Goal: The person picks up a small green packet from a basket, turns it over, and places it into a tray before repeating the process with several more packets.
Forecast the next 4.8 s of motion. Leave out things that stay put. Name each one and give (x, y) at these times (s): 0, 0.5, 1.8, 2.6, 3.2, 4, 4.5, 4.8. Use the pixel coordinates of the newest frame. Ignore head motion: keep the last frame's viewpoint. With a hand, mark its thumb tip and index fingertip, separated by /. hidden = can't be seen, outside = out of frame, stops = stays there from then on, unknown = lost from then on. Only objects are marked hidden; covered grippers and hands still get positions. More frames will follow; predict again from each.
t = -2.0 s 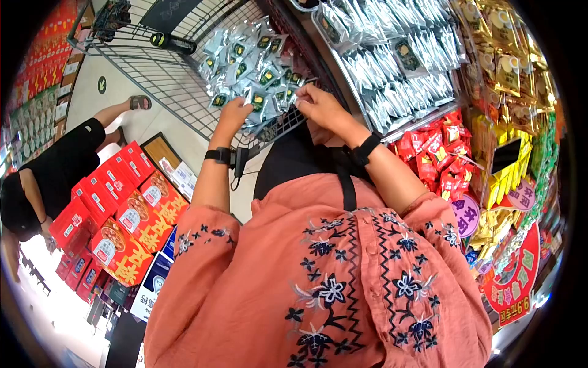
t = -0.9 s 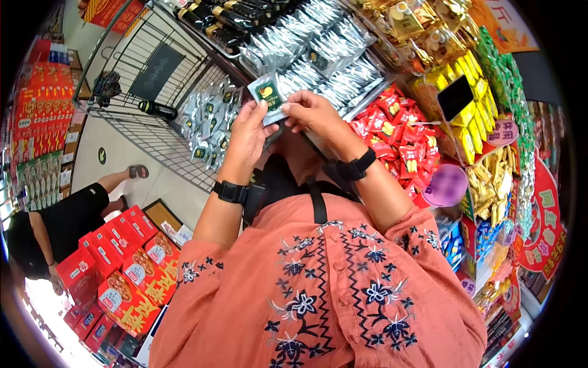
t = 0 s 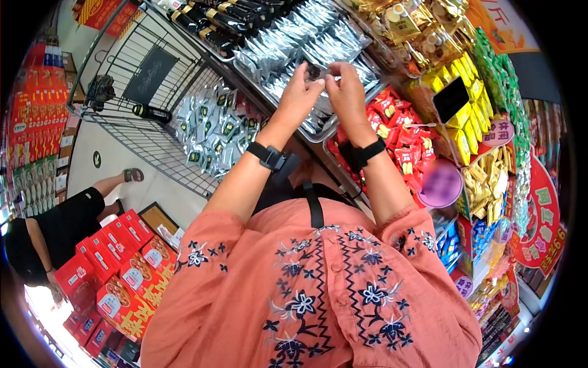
small green and silver packet: hidden hidden hidden (222, 125) (273, 110) (304, 83) (312, 74) (309, 73)
left hand: (323, 81)/(304, 63) (219, 112)/(218, 110) (205, 163)/(204, 161) (214, 139)/(212, 138) (251, 111)/(249, 104) (282, 81)/(277, 77) (313, 77)/(303, 66) (309, 80)/(299, 68)
right hand: (328, 75)/(332, 67) (257, 111)/(255, 108) (250, 136)/(251, 134) (248, 119)/(251, 113) (289, 110)/(276, 106) (322, 91)/(323, 94) (320, 78)/(330, 78) (314, 83)/(329, 80)

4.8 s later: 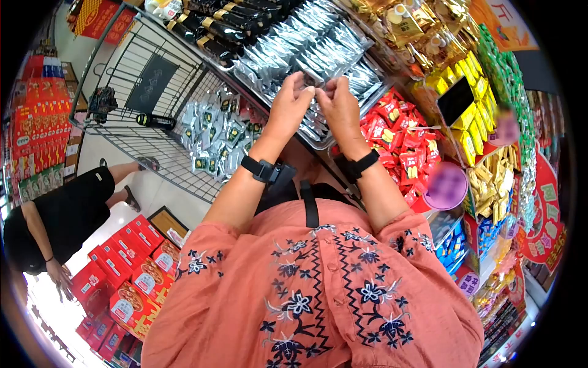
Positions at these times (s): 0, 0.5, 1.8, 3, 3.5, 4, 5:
small green and silver packet: hidden hidden (218, 139) (298, 105) (309, 85) (308, 86) (303, 80)
left hand: (311, 88)/(301, 75) (203, 134)/(201, 134) (203, 151)/(203, 154) (287, 110)/(280, 98) (312, 99)/(301, 82) (314, 94)/(296, 77) (216, 159)/(209, 162)
right hand: (317, 91)/(331, 87) (252, 126)/(253, 121) (234, 138)/(235, 132) (321, 109)/(320, 105) (323, 95)/(327, 94) (317, 93)/(328, 94) (249, 138)/(250, 137)

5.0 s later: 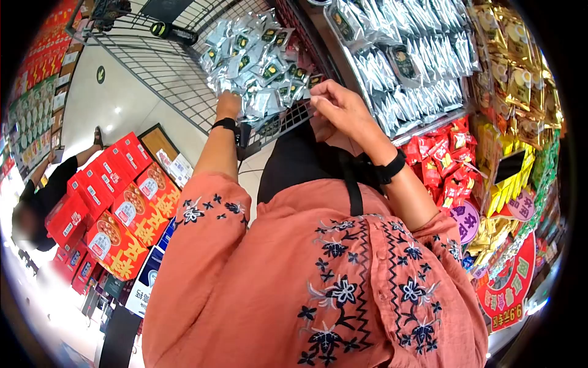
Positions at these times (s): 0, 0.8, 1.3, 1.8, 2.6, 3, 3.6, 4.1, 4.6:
small green and silver packet: hidden (226, 86) (254, 90) (352, 110) (396, 115) (402, 85) (408, 78) (405, 73) (403, 75)
left hand: (240, 94)/(230, 94) (238, 95)/(234, 95) (237, 90)/(246, 89) (340, 108)/(337, 100) (397, 122)/(393, 110) (389, 86)/(389, 63) (420, 85)/(404, 65) (413, 75)/(397, 56) (410, 80)/(393, 58)
right hand: (314, 100)/(312, 97) (319, 111)/(317, 110) (318, 126)/(316, 108) (377, 121)/(361, 113) (411, 137)/(414, 136) (421, 109)/(427, 114) (420, 97)/(428, 98) (416, 91)/(422, 94) (411, 93)/(421, 99)

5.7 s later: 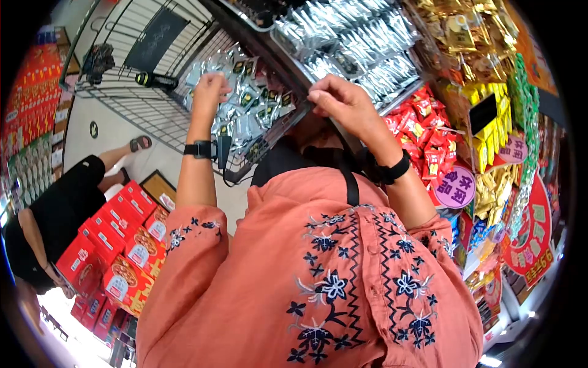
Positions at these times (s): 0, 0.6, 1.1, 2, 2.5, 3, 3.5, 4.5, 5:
small green and silver packet: hidden hidden (239, 107) (324, 81) (344, 71) (347, 73) (353, 70) (337, 62) (337, 62)
left hand: (221, 73)/(222, 76) (250, 132)/(235, 122) (224, 105)/(239, 100) (315, 84)/(318, 91) (339, 80)/(335, 78) (348, 73)/(340, 68) (358, 73)/(351, 60) (240, 113)/(236, 115) (256, 123)/(260, 115)
right hand: (314, 95)/(314, 97) (284, 120)/(285, 120) (278, 108)/(276, 101) (340, 89)/(336, 92) (357, 79)/(364, 75) (359, 76)/(365, 71) (359, 80)/(368, 82) (296, 109)/(297, 109) (294, 110)/(296, 110)

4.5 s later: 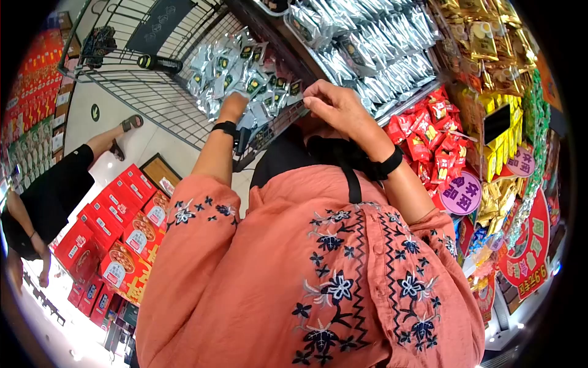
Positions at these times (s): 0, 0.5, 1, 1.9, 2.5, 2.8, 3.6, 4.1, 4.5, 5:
small green and silver packet: hidden hidden hidden (261, 86) (326, 99) (345, 69) (352, 71) (352, 69) (350, 58) (350, 58)
left hand: (246, 100)/(242, 102) (262, 110)/(267, 103) (259, 109)/(252, 109) (251, 86)/(249, 74) (335, 98)/(347, 77) (340, 72)/(332, 50) (363, 91)/(369, 63) (362, 88)/(368, 60) (241, 53)/(236, 46) (244, 115)/(241, 104)
right hand: (308, 101)/(309, 101) (306, 102)/(307, 102) (307, 102)/(309, 102) (312, 95)/(307, 88) (358, 100)/(353, 96) (378, 87)/(379, 84) (367, 81)/(370, 83) (365, 78)/(374, 84) (361, 87)/(357, 90) (297, 103)/(297, 103)

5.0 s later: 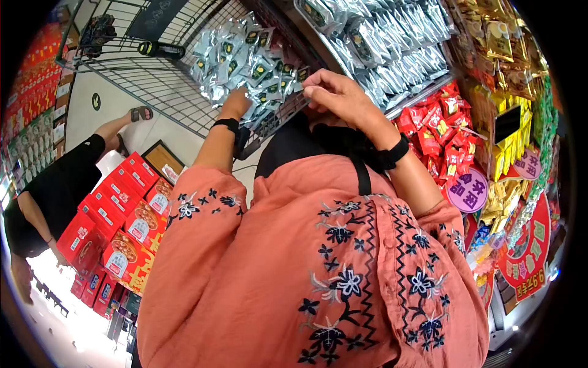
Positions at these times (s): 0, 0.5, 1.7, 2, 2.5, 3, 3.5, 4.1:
small green and silver packet: hidden (246, 93) (312, 71) (335, 76) (359, 51) (361, 58) (360, 63) (363, 48)
left hand: (249, 102)/(246, 90) (259, 113)/(250, 96) (292, 79)/(297, 64) (326, 69)/(326, 55) (340, 56)/(339, 43) (360, 71)/(362, 43) (360, 72)/(372, 43) (289, 51)/(284, 32)
right hand: (307, 90)/(307, 91) (310, 90)/(308, 88) (338, 82)/(333, 81) (360, 90)/(363, 92) (380, 75)/(380, 78) (374, 75)/(380, 75) (373, 74)/(380, 76) (344, 81)/(340, 75)

